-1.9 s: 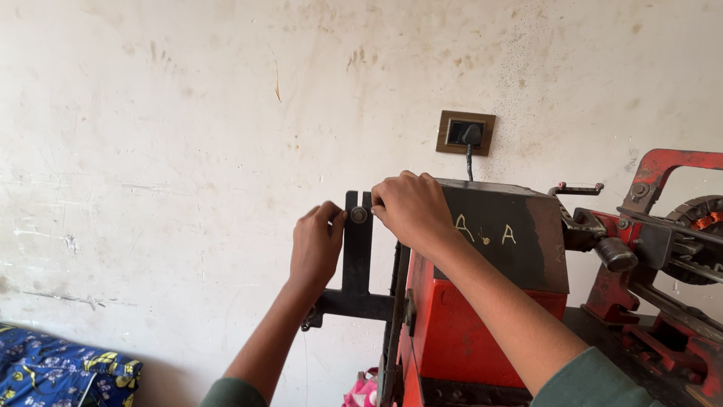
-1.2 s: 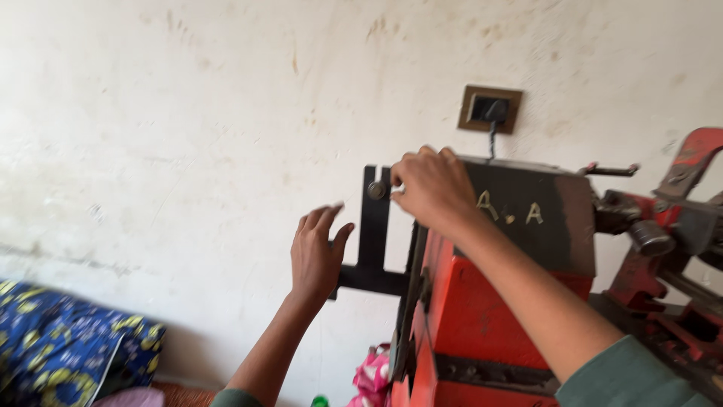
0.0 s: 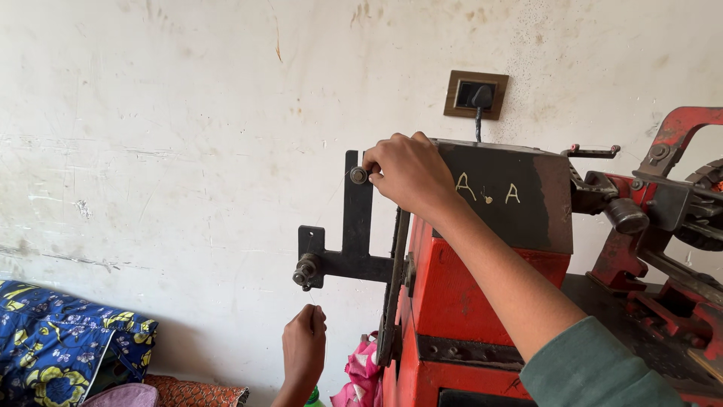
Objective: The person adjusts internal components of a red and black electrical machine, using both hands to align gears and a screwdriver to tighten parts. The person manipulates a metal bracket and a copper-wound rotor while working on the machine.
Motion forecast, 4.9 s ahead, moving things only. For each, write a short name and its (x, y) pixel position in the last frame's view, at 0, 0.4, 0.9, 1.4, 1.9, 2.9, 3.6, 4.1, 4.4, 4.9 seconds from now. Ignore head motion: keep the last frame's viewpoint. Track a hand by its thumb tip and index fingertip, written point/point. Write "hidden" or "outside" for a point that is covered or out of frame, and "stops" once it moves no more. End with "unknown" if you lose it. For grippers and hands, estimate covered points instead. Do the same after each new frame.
rotating winding arm with counterweight: (593, 194) (593, 194) (593, 194) (593, 194) (593, 194) (593, 194) (541, 194) (526, 198) (523, 196) (514, 197)
thin copper wire: (313, 296) (311, 301) (313, 305) (314, 306) (309, 311) hidden hidden hidden hidden hidden
left hand: (318, 307)/(319, 327) (315, 317)/(313, 339) (316, 321)/(316, 335) (319, 325)/(319, 339) (310, 342)/(309, 348) (592, 280)/(588, 255) (612, 253)/(590, 176) (606, 206)/(572, 190) (606, 167)/(562, 178) (591, 147)/(559, 156)
right hand: (374, 174)/(370, 176) (374, 178)/(372, 177) (383, 170)/(376, 176) (383, 173)/(375, 177) (378, 178)/(376, 177) (610, 290)/(611, 262) (687, 321)/(682, 304) (692, 319)/(687, 305) (688, 317)/(681, 303) (698, 316)/(691, 303)

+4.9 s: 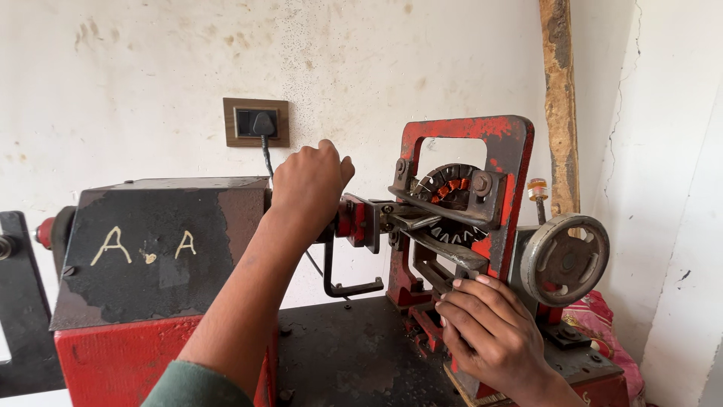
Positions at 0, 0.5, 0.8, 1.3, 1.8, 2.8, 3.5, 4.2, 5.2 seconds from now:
red-handled screwdriver: hidden hidden hidden hidden hidden outside (454, 248) (436, 238) (430, 207)
rotating winding arm with counterweight: (307, 222) (316, 221) (310, 215) (327, 255) stops
left hand: (347, 163)/(324, 176) (349, 162)/(322, 156) (395, 255)/(358, 213) outside/(512, 380) outside (443, 216)/(452, 195) (402, 228)/(392, 223) (397, 272)/(379, 222) (414, 275)/(387, 227)
right hand: (448, 316)/(441, 305) (451, 315)/(445, 304) (441, 307)/(444, 294) outside outside (629, 374)/(645, 353) (457, 283)/(472, 245) (465, 255)/(466, 232) (450, 213)/(455, 205)

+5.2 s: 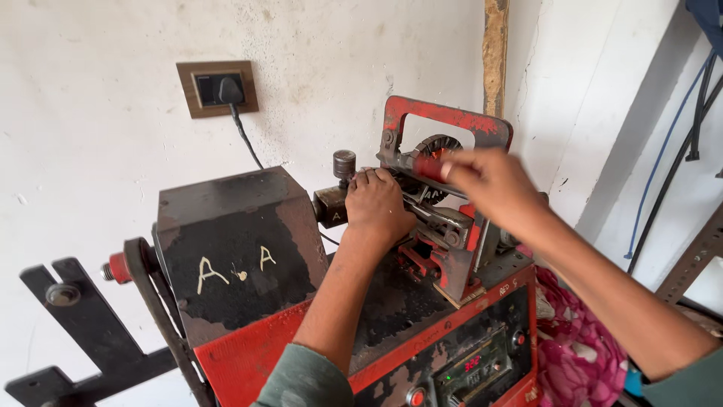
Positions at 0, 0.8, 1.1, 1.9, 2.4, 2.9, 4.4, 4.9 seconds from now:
red-handled screwdriver: (425, 166) (427, 184) (424, 183) (418, 181) (426, 188) (423, 188) (428, 164) (422, 194)
left hand: (402, 210)/(375, 174) (408, 206)/(390, 177) (397, 204)/(390, 197) (398, 204)/(395, 198) (403, 207)/(395, 199) (399, 208)/(394, 202) (385, 210)/(382, 207) (391, 213)/(376, 191)
right hand: (444, 173)/(441, 162) (443, 196)/(445, 182) (432, 188)/(439, 169) (429, 191)/(422, 181) (437, 200)/(426, 182) (432, 198)/(423, 189) (444, 179)/(435, 170) (434, 205)/(431, 196)

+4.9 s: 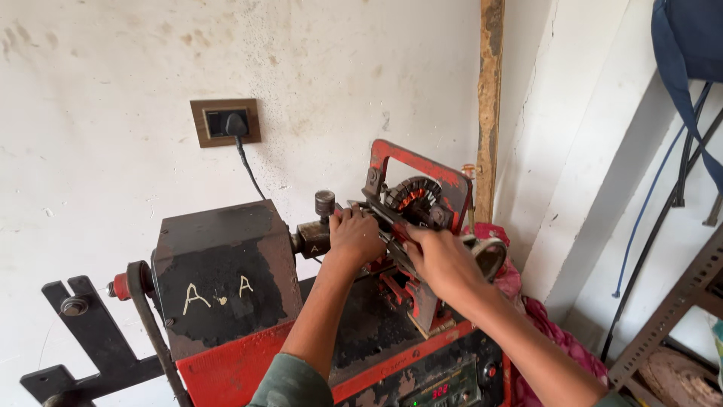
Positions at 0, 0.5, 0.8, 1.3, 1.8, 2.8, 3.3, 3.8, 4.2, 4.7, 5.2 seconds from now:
red-handled screwdriver: (400, 231) (405, 217) (403, 224) (403, 229) (421, 257) (413, 252) (426, 253) (429, 249) (410, 238) (424, 234) (418, 232)
left hand: (377, 242)/(365, 219) (375, 252)/(367, 230) (375, 255)/(365, 232) (380, 254)/(366, 228) (377, 245)/(364, 218) (371, 192)/(354, 207) (355, 206)/(353, 203) (366, 201)/(367, 196) (359, 235)/(358, 225) stops
right hand: (409, 242)/(409, 232) (415, 232)/(413, 226) (416, 243)/(414, 230) (420, 253)/(416, 241) (437, 271)/(438, 256) (422, 280)/(433, 252) (427, 285)/(432, 256) (434, 267)/(443, 246) (416, 254)/(425, 235) (430, 248)/(439, 233) (420, 245)/(433, 229)

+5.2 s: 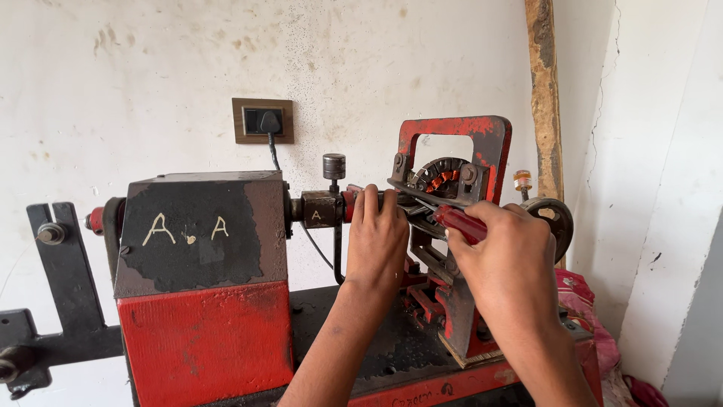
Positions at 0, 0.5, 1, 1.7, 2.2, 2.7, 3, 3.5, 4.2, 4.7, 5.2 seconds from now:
red-handled screwdriver: (448, 217) (452, 222) (447, 209) (459, 215) (475, 283) (463, 234) (457, 222) stops
left hand: (387, 239)/(382, 219) (389, 232)/(384, 224) (390, 223)/(386, 220) (380, 231)/(382, 216) (383, 212)/(378, 177) (377, 219)/(374, 190) (409, 218)/(374, 198) (402, 204)/(375, 195) (399, 200)/(377, 192) (405, 207)/(379, 192) (397, 201)/(379, 197)
right hand: (451, 232)/(468, 213) (455, 239)/(469, 214) (456, 231)/(462, 208) (473, 238)/(482, 225) (486, 311)/(501, 287) (470, 260)/(483, 235) (462, 244)/(478, 224) (461, 254)/(473, 229) (469, 252)/(479, 227) (463, 249)/(474, 225) (462, 248)/(471, 230)

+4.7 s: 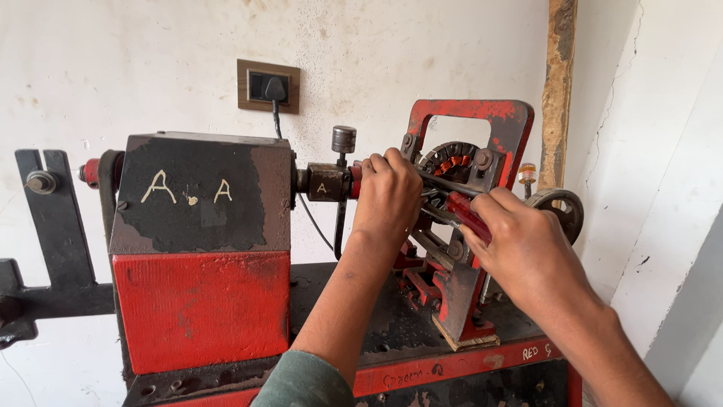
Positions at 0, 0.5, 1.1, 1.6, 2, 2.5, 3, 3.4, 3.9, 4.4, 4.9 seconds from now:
red-handled screwdriver: (460, 207) (459, 205) (461, 207) (461, 209) (461, 211) (466, 214) (462, 207) (461, 211) (463, 206) (476, 221) (475, 220)
left hand: (409, 190)/(384, 173) (402, 184)/(384, 178) (441, 203)/(391, 178) (444, 203)/(391, 184) (445, 206)/(389, 187) (443, 200)/(389, 181) (442, 199)/(392, 181) (442, 203)/(391, 183) (445, 211)/(411, 161) (489, 221)/(482, 174) (476, 217)/(466, 199)
right hand: (464, 237)/(478, 215) (464, 236)/(475, 219) (461, 236)/(480, 218) (473, 241)/(480, 219) (476, 248)/(480, 213) (476, 248)/(487, 227) (471, 238)/(480, 210) (468, 244)/(479, 222) (467, 233)/(480, 213) (466, 233)/(478, 212) (465, 233)/(471, 209)

